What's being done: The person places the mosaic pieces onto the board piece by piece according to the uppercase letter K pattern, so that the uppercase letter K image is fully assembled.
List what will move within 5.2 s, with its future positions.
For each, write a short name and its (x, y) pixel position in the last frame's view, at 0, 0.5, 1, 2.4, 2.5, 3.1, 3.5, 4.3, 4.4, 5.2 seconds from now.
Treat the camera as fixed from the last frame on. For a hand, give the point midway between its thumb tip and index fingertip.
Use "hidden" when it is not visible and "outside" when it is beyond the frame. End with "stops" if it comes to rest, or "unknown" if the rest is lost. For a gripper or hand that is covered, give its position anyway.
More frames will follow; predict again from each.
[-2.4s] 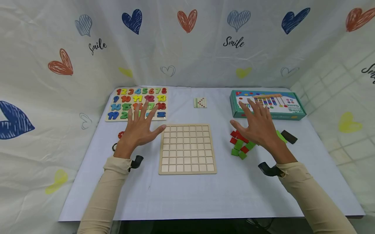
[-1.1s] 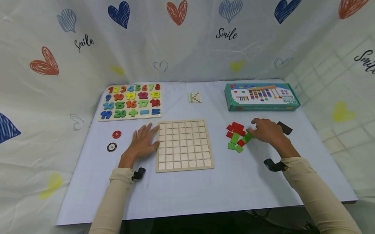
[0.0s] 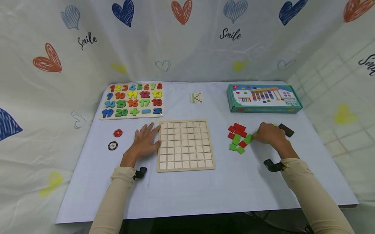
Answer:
green square mosaic tile: hidden (253, 133) (228, 120) (170, 126) stops
right hand: (264, 138) (261, 133) (234, 120) (175, 125) (175, 124) (175, 124) (184, 120) (249, 134) (254, 137) (255, 139)

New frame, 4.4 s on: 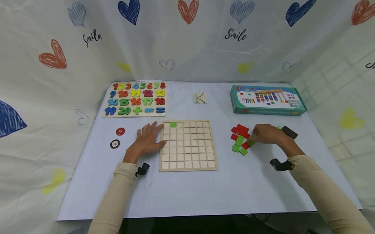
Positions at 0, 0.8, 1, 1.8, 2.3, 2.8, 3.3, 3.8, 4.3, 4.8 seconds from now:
green square mosaic tile: (253, 139) (251, 138) (252, 138) (251, 139) (233, 126) (197, 123) (173, 129) stops
right hand: (257, 138) (259, 141) (258, 141) (258, 139) (239, 127) (203, 122) (178, 128) (177, 129) (177, 130) (195, 123)

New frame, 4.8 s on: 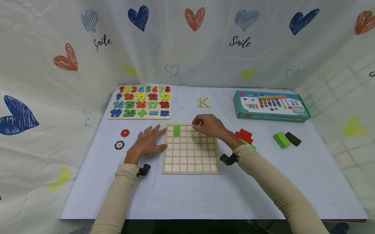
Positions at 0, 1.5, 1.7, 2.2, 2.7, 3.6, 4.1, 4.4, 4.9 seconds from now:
green square mosaic tile: (253, 148) hidden hidden (252, 147) (236, 135) (175, 140) stops
right hand: (198, 126) (257, 150) (256, 149) (257, 147) (242, 135) (181, 137) (180, 139) (179, 140) (183, 138)

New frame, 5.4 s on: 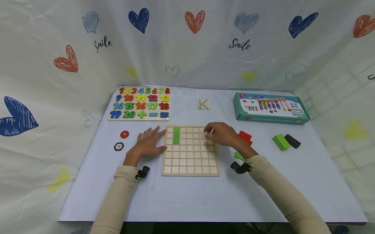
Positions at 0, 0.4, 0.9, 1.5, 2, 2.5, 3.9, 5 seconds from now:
green square mosaic tile: (243, 146) (243, 146) (242, 146) (242, 145) (242, 145) (236, 138) (175, 148) (175, 147)
right hand: (211, 134) (241, 141) (248, 147) (247, 148) (249, 146) (241, 137) (179, 147) (185, 142)

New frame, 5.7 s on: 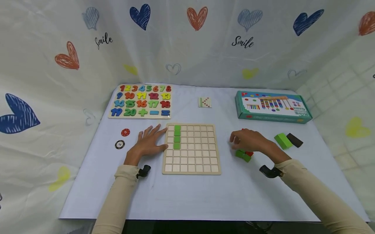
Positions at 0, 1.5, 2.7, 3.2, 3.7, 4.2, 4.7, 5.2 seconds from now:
green square mosaic tile: (241, 150) (241, 149) (185, 146) (176, 152) stops
right hand: (236, 146) (247, 150) (191, 145) (181, 152) (182, 153) (185, 151) (215, 145) (248, 153)

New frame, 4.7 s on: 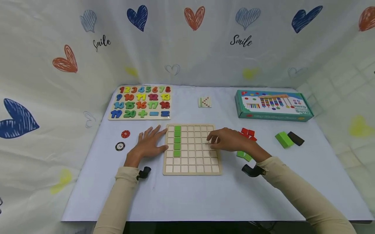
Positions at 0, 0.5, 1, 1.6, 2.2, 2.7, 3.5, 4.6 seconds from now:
green square mosaic tile: (240, 154) (240, 154) (239, 153) (239, 153) (237, 152) (214, 147) (176, 161) (177, 161)
right hand: (215, 145) (248, 153) (244, 155) (244, 155) (243, 152) (222, 147) (182, 162) (188, 153)

